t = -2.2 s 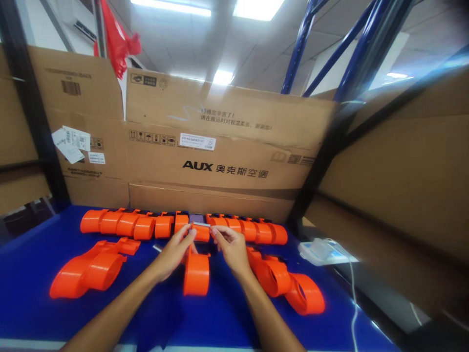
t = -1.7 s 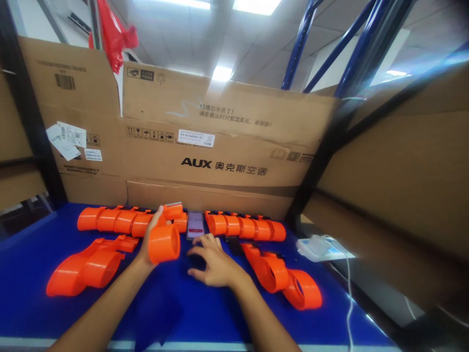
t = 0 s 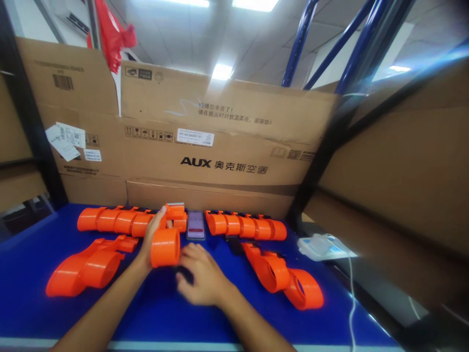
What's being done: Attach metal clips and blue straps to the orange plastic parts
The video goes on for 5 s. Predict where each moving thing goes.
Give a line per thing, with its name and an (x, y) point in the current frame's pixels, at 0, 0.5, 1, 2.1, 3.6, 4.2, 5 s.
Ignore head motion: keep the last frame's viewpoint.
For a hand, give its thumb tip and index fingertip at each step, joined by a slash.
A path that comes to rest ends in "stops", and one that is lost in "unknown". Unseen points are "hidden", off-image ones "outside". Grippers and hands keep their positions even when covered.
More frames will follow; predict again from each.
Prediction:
orange plastic tape dispenser body: hidden (188, 265) (189, 266) (193, 276) (189, 271) (188, 273) (187, 281)
black plastic clip: (235, 247) (230, 244) (226, 240) (200, 231) (194, 228) (195, 229) (197, 232)
small blue strap piece: hidden hidden hidden hidden (205, 236) (205, 236) (209, 225)
right hand: (180, 276)/(176, 267) (227, 240)/(229, 241) (226, 250)/(224, 243) (207, 239)/(201, 228) (203, 236)/(209, 238) (203, 240)/(208, 244) (215, 230)/(210, 221)

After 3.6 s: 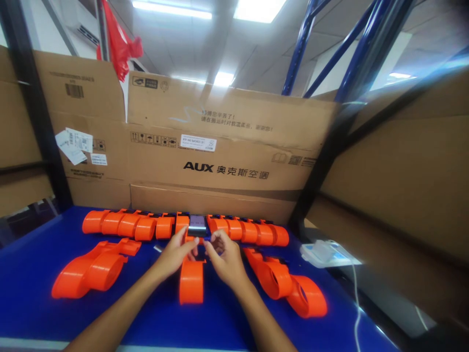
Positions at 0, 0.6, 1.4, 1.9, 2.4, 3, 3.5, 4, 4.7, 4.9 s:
orange plastic tape dispenser body: (191, 277) (191, 278) (189, 287) (192, 287) (183, 270) (176, 247) (192, 247) (202, 272) (210, 256) (212, 253)
small blue strap piece: (207, 242) (207, 241) (212, 230) (203, 239) (190, 226) (168, 210) (171, 215) (187, 230) (191, 235) (192, 235)
wide blue strap piece: hidden hidden hidden hidden hidden hidden (206, 220) (203, 226) (213, 231) (213, 235)
left hand: (200, 239)/(197, 232) (200, 238)/(198, 235) (201, 243)/(198, 226) (206, 245)/(208, 233) (187, 225)/(194, 217) (166, 212)/(184, 211) (172, 217)/(181, 215) (189, 234)/(195, 225) (196, 239)/(193, 222) (197, 239)/(192, 222)
right hand: (205, 241)/(211, 243) (206, 245)/(210, 249) (218, 235)/(213, 226) (208, 238)/(210, 234) (217, 232)/(207, 226) (175, 283)/(167, 286) (214, 242)/(208, 232) (222, 231)/(216, 223) (218, 235)/(217, 223) (212, 240)/(212, 226)

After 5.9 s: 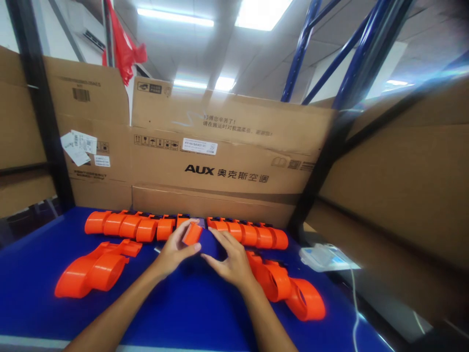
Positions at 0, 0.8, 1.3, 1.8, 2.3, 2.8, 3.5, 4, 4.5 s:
orange plastic tape dispenser body: (195, 238) (194, 237) (204, 246) (179, 241) (134, 261) (126, 271) stops
orange plastic tape dispenser body: (109, 268) (109, 268) (109, 268) (109, 268) hidden hidden (121, 235) (202, 275) (209, 274)
black plastic clip: hidden hidden (218, 213) (203, 210) (151, 246) (144, 246) stops
wide blue strap piece: (210, 243) (210, 242) (222, 226) (201, 231) hidden hidden hidden hidden hidden
left hand: (199, 245)/(197, 222) (199, 244)/(194, 219) (202, 249)/(202, 223) (183, 240)/(184, 221) (139, 268)/(139, 253) (127, 259)/(132, 242) (128, 250)/(129, 233) (207, 300)/(210, 268) (184, 282)/(191, 266)

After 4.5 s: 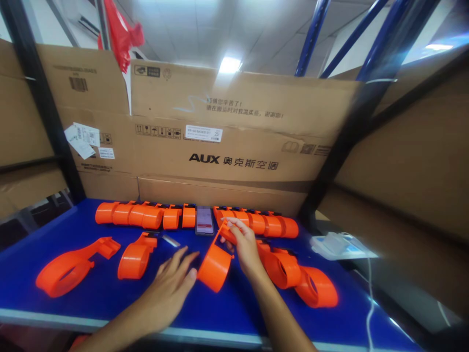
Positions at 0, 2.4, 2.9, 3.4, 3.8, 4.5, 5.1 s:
orange plastic tape dispenser body: (217, 262) hidden hidden hidden (189, 246) stops
thin metal clip: (171, 241) hidden (204, 251) hidden hidden (203, 245) (210, 245)
right hand: (228, 221)/(223, 218) (191, 248)/(187, 252) (208, 250)/(199, 246) (200, 250)/(203, 251) (206, 246)/(206, 247) (214, 246)/(206, 243) (218, 240)/(212, 238)

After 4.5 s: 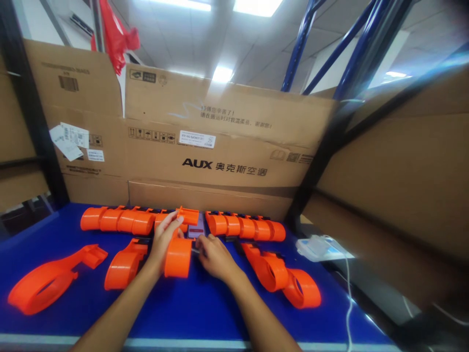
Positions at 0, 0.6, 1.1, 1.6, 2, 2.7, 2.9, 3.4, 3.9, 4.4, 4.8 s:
orange plastic tape dispenser body: (178, 251) (180, 253) (180, 254) (182, 256) (185, 257) (189, 260) (189, 260) (190, 260) (197, 262) stops
thin metal clip: (195, 250) (201, 249) (202, 241) (202, 251) (201, 249) (215, 219) stops
left hand: (182, 218)/(182, 216) (185, 219)/(185, 215) (185, 221)/(185, 215) (187, 220)/(187, 215) (189, 222)/(188, 215) (192, 224)/(191, 217) (192, 224)/(191, 218) stops
right hand: (205, 251)/(198, 248) (209, 245)/(203, 243) (212, 251)/(199, 243) (210, 251)/(205, 251) (209, 247)/(207, 250) (219, 222)/(219, 223) (220, 222)/(219, 224) (220, 222)/(219, 223) (222, 221)/(221, 222) (220, 223)/(218, 226) (219, 224)/(218, 228)

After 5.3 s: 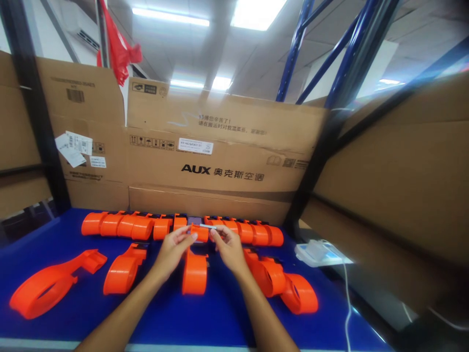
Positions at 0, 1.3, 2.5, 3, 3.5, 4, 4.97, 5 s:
orange plastic tape dispenser body: (195, 268) (191, 264) (189, 268) (194, 270) (194, 274) (195, 279) (191, 274) (191, 275)
black plastic clip: hidden hidden (223, 247) (213, 230) (202, 234) (202, 237) (195, 233) (195, 233)
left hand: (195, 234)/(194, 225) (191, 230)/(188, 223) (193, 232)/(190, 224) (194, 234)/(192, 227) (198, 236)/(198, 229) (203, 244)/(202, 234) (199, 241)/(194, 230) (198, 241)/(194, 230)
right hand: (212, 229)/(211, 231) (224, 241)/(224, 246) (223, 253)/(224, 247) (213, 234)/(213, 225) (208, 240)/(205, 228) (206, 243)/(203, 230) (210, 251)/(216, 247) (210, 252)/(216, 247)

